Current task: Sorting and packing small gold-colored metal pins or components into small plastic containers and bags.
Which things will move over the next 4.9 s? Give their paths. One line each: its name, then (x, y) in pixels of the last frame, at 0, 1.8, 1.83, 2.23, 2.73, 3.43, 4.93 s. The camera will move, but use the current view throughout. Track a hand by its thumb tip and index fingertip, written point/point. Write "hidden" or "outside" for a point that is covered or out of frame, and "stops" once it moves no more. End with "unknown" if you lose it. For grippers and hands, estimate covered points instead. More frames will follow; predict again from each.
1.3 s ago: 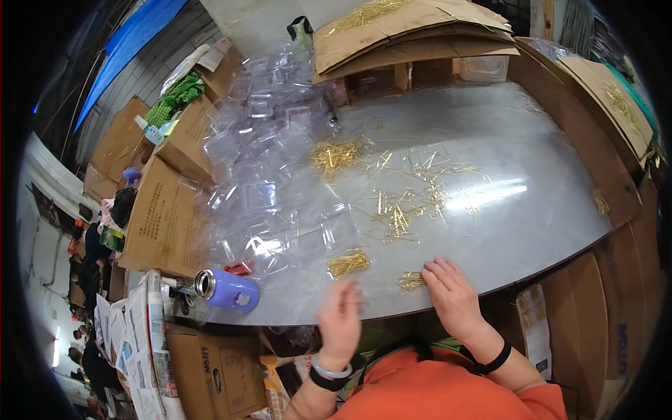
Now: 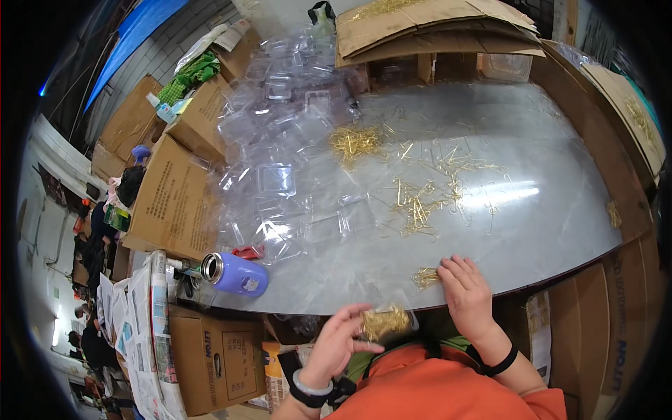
clear plastic box of gold pins: (385, 322) (427, 267) (428, 267) (425, 265) (426, 265) (415, 273) (444, 260)
left hand: (361, 317)/(371, 304) (421, 285)/(416, 253) (421, 285)/(416, 254) (420, 284)/(413, 255) (421, 284)/(413, 253) (418, 287)/(410, 255) (430, 274)/(430, 245)
right hand: (451, 285)/(443, 268) (447, 279)/(448, 256) (452, 281)/(454, 256) (445, 289)/(446, 265) (448, 285)/(448, 262) (420, 299)/(425, 259) (455, 273)/(464, 253)

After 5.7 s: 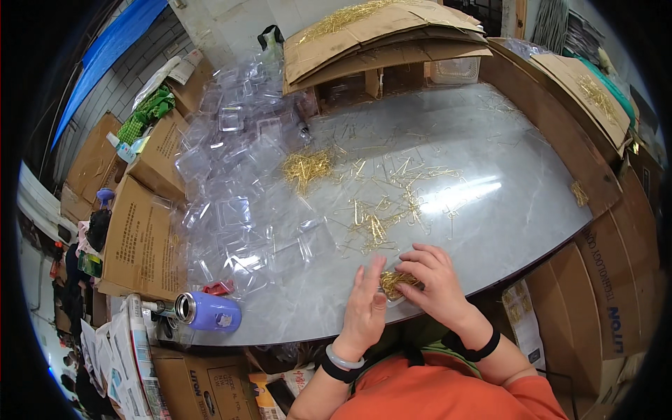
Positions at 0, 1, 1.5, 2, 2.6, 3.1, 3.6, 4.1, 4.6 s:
clear plastic box of gold pins: (396, 282) (407, 277) (408, 280) (417, 273) (564, 203) stops
loose cluster of gold pins: (372, 228) (372, 228) (372, 228) (372, 228) (372, 228) (372, 228) (382, 231) (329, 186) (329, 186)
batch of thin gold pins: (411, 203) (411, 203) (411, 203) (411, 203) (411, 203) (411, 203) (411, 203) (411, 203) (399, 234)
left hand: (389, 292)/(380, 258) (399, 295)/(397, 268) (401, 295)/(398, 270) (379, 294)/(364, 263) (381, 297)/(368, 267) (388, 297)/(380, 271) (373, 296)/(373, 277) (375, 294)/(373, 274) (391, 293)/(376, 265)
right hand: (399, 288)/(401, 269) (419, 295)/(422, 262) (417, 290)/(404, 262) (427, 291)/(425, 264) (557, 218)/(568, 205) (502, 215)/(511, 187) (397, 283)/(389, 245) (390, 273)/(381, 235) (410, 289)/(399, 259)

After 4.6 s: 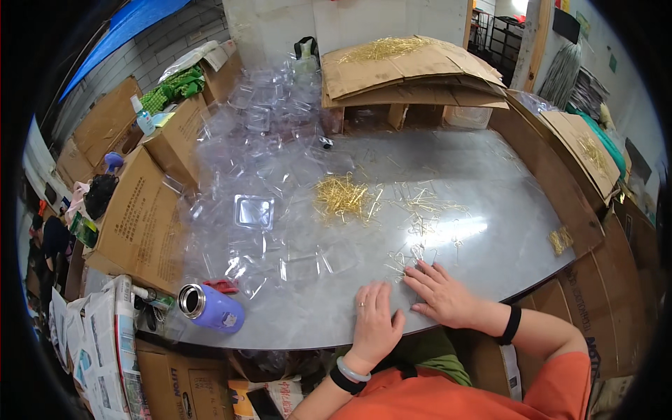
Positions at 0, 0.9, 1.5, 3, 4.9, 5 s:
batch of thin gold pins: (412, 255) (415, 280) (405, 281) (399, 289) (409, 285) (407, 285)
left hand: (397, 309)/(387, 282) (403, 319)/(406, 288) (404, 313)/(401, 286) (394, 325)/(378, 282) (405, 319)/(409, 302) (404, 319)/(409, 303)
right hand: (413, 308)/(406, 279) (421, 297)/(409, 279) (407, 252)/(408, 240) (412, 311)/(403, 295) (421, 283)/(418, 273) (420, 284)/(415, 274)

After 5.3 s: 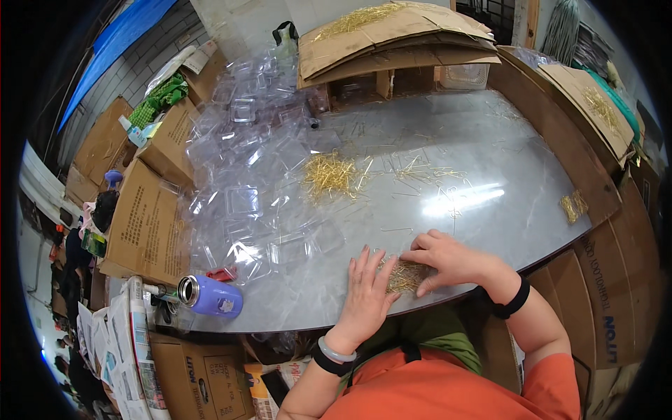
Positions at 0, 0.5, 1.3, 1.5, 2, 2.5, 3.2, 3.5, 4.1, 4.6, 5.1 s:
left hand: (396, 292)/(395, 259) (399, 289)/(395, 256) (378, 295)/(379, 266) (378, 290)/(382, 261) (385, 288)/(388, 258) (379, 293)/(378, 270) (394, 303)/(394, 263) (392, 303)/(385, 280) (399, 289)/(398, 279) (399, 299)/(386, 259) (412, 304)/(403, 251)
right hand: (417, 281)/(405, 259) (409, 281)/(405, 260) (413, 290)/(412, 257) (411, 295)/(415, 250) (411, 293)/(408, 263) (410, 295)/(406, 263) (409, 294)/(404, 263) (409, 295)/(404, 264) (410, 297)/(406, 266) (415, 300)/(408, 262) (417, 299)/(417, 248)

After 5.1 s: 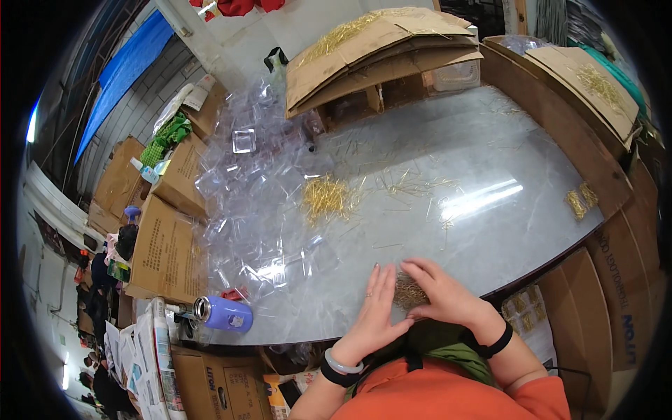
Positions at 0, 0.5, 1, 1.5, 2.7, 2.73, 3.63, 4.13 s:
batch of thin gold pins: (407, 291) (417, 292) (421, 286) (417, 289) (399, 292) (399, 292) (383, 336) (377, 313)
clear plastic clamshell box: (306, 261) (306, 261) (306, 261) (306, 261) (313, 263) (315, 263) (385, 351) (368, 321)
left hand: (408, 317)/(394, 267) (423, 315)/(401, 265) (416, 307)/(412, 274) (408, 305)/(406, 273) (317, 263)/(336, 269) (317, 261)/(336, 268) (376, 343)/(389, 347) (367, 308)/(376, 312)
right hand: (411, 313)/(405, 264) (423, 309)/(414, 262) (437, 299)/(437, 264) (428, 304)/(423, 263) (421, 298)/(407, 280) (421, 298)/(408, 280) (407, 338)/(388, 322) (397, 320)/(381, 303)

